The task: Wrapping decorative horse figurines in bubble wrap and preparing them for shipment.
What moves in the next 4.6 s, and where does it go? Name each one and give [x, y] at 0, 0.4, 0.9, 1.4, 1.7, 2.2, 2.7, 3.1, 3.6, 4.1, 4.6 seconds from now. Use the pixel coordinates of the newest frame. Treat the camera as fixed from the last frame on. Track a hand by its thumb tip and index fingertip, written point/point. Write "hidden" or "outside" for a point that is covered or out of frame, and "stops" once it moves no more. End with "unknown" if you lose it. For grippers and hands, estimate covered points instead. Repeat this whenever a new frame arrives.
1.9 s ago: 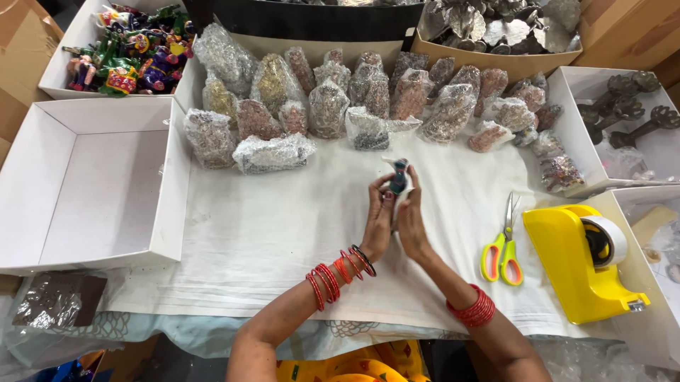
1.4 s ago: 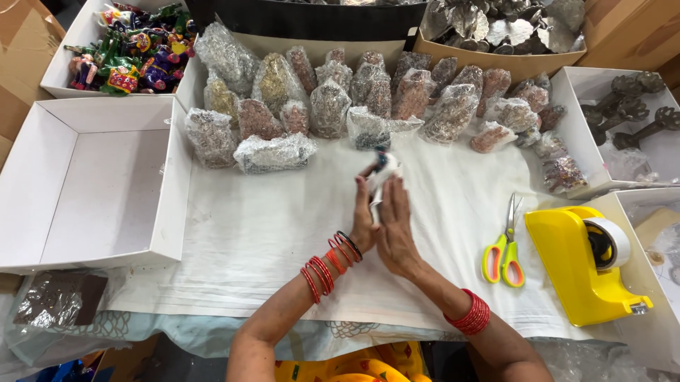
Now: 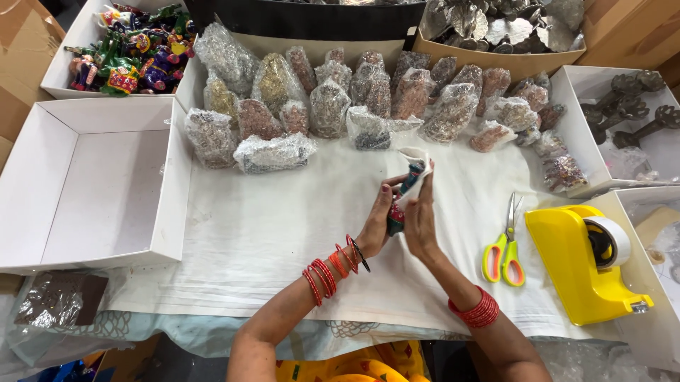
teal painted animal figurine: [402, 198] [360, 166] [390, 186] [365, 176] [382, 182] [384, 181] [370, 168] [398, 195] [367, 161] [390, 205] [362, 163]
small white wiping cloth: [415, 178] [368, 189] [393, 210] [379, 196] [403, 202] [408, 204] [387, 184] [414, 178] [375, 188] [407, 177] [380, 182]
left hand: [384, 186]/[408, 176] [359, 172]/[354, 153] [399, 198]/[392, 165] [371, 171]/[360, 153] [391, 184]/[383, 163] [398, 186]/[379, 161] [356, 170]/[374, 159] [381, 191]/[398, 174] [329, 160]/[364, 144] [374, 185]/[401, 175] [353, 165]/[365, 156]
right hand: [414, 199]/[433, 166] [358, 238]/[374, 193] [410, 197]/[391, 205] [375, 222]/[384, 192] [395, 203]/[391, 199] [394, 206]/[390, 192] [368, 231]/[373, 194] [408, 197]/[415, 166] [365, 234]/[359, 204] [400, 204]/[409, 169] [365, 229]/[373, 192]

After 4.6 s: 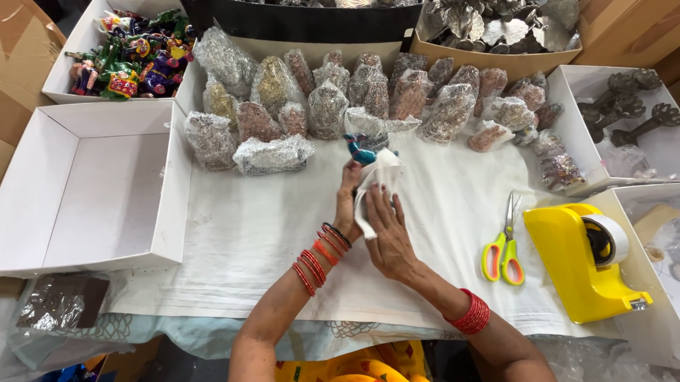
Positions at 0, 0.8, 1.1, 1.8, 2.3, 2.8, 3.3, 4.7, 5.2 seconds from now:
teal painted animal figurine: [361, 164] [354, 173] [390, 188] [369, 176] [373, 180] [353, 176] [366, 181] [370, 177] [388, 194]
small white wiping cloth: [378, 183] [379, 179] [407, 195] [391, 187] [399, 175] [381, 188] [427, 178] [375, 197] [382, 204]
left hand: [352, 166]/[364, 157] [346, 160]/[356, 159] [384, 181]/[388, 171] [357, 167]/[371, 166] [387, 179]/[375, 168] [362, 167]/[356, 162] [361, 166]/[363, 157] [353, 167]/[375, 161] [380, 183]/[395, 183]
right hand: [364, 229]/[371, 192] [371, 225]/[372, 192] [400, 198]/[394, 191] [375, 215]/[382, 187] [390, 204]/[390, 186] [393, 205]/[385, 200] [454, 179]/[447, 169] [383, 221]/[386, 190] [387, 222]/[394, 192]

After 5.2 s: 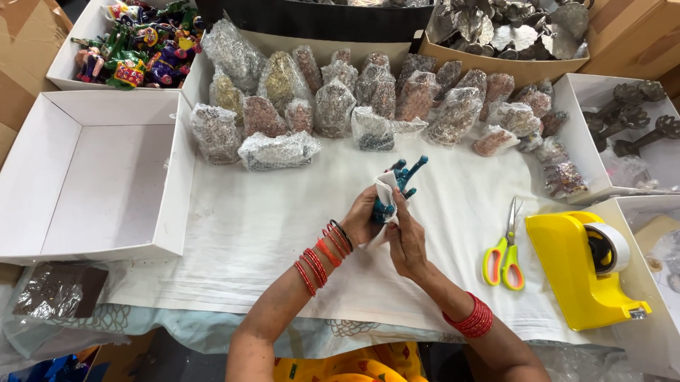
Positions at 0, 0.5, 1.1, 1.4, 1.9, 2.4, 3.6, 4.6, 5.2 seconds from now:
teal painted animal figurine: [391, 193] [376, 178] [382, 182] [375, 165] [374, 160] [383, 187] [352, 177] [371, 206] [368, 204]
small white wiping cloth: [386, 204] [376, 214] [380, 217] [382, 204] [379, 194] [396, 176] [359, 204] [385, 195] [371, 210]
left hand: [384, 182]/[398, 183] [364, 157]/[388, 163] [371, 161]/[393, 158] [357, 157]/[396, 169] [362, 157]/[382, 151] [373, 178]/[390, 166] [323, 160]/[364, 151] [361, 186]/[382, 175] [360, 188]/[383, 187]
right hand: [390, 221]/[399, 192] [380, 232]/[380, 207] [383, 228]/[381, 210] [375, 224]/[377, 201] [383, 214]/[378, 191] [392, 205]/[400, 171] [357, 236]/[364, 201] [392, 204]/[399, 170] [378, 226]/[377, 190]

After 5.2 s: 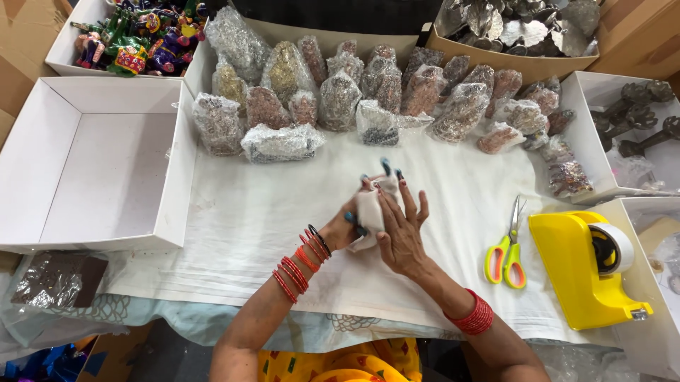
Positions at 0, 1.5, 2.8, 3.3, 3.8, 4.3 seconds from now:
teal painted animal figurine: [370, 204] [361, 203] [369, 213] [375, 217] [371, 192] [412, 218]
small white wiping cloth: [373, 212] [374, 209] [390, 203] [392, 215] [385, 204] [433, 191]
left hand: [362, 188]/[386, 187] [356, 175]/[386, 175] [364, 188]/[387, 187] [372, 194]/[393, 197] [342, 173]/[373, 190] [395, 218]/[416, 203]
right hand: [380, 229]/[380, 191] [370, 234]/[374, 200] [390, 212]/[397, 181] [399, 217]/[402, 182] [390, 224]/[405, 182] [462, 186]/[445, 162]

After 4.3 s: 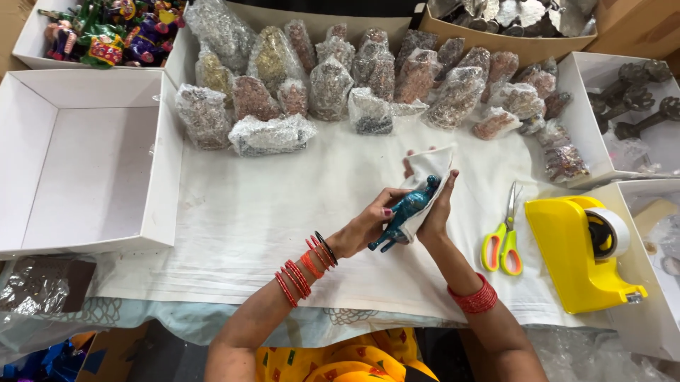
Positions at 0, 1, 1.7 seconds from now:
teal painted animal figurine: [407, 209] [338, 163] [351, 185]
small white wiping cloth: [428, 180] [385, 186] [483, 170]
left hand: [389, 210]/[411, 194] [334, 162]/[330, 139] [384, 206]/[367, 170]
right hand: [458, 174]/[440, 150] [404, 198]/[390, 189] outside

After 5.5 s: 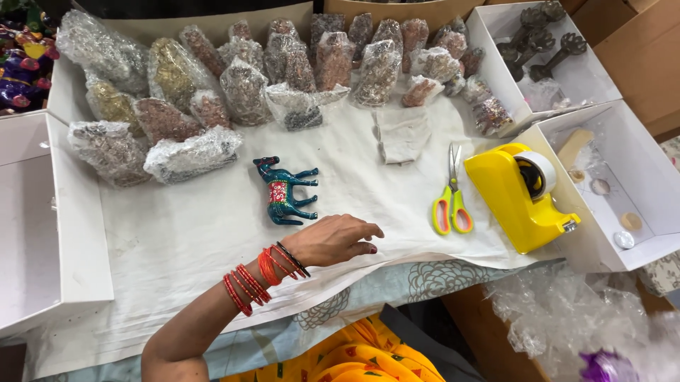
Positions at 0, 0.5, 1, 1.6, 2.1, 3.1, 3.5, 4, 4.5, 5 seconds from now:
clear bubble wrap sheet: hidden [478, 175] [389, 143] [404, 110] [369, 155] [278, 176] [291, 190] [243, 157] [233, 141] [223, 137]
purple foil scrap: hidden [396, 166] [330, 128] [330, 84] [308, 86] [402, 152] [479, 152] hidden hidden hidden
left hand: [375, 251]/[378, 237] [383, 210]/[373, 165] [326, 155]/[319, 133] [302, 143]/[320, 137] [340, 147]/[342, 116] [336, 188]/[350, 156] [340, 205]/[343, 204] [298, 172]/[303, 152] [312, 173]/[309, 153] [321, 175]/[321, 158]

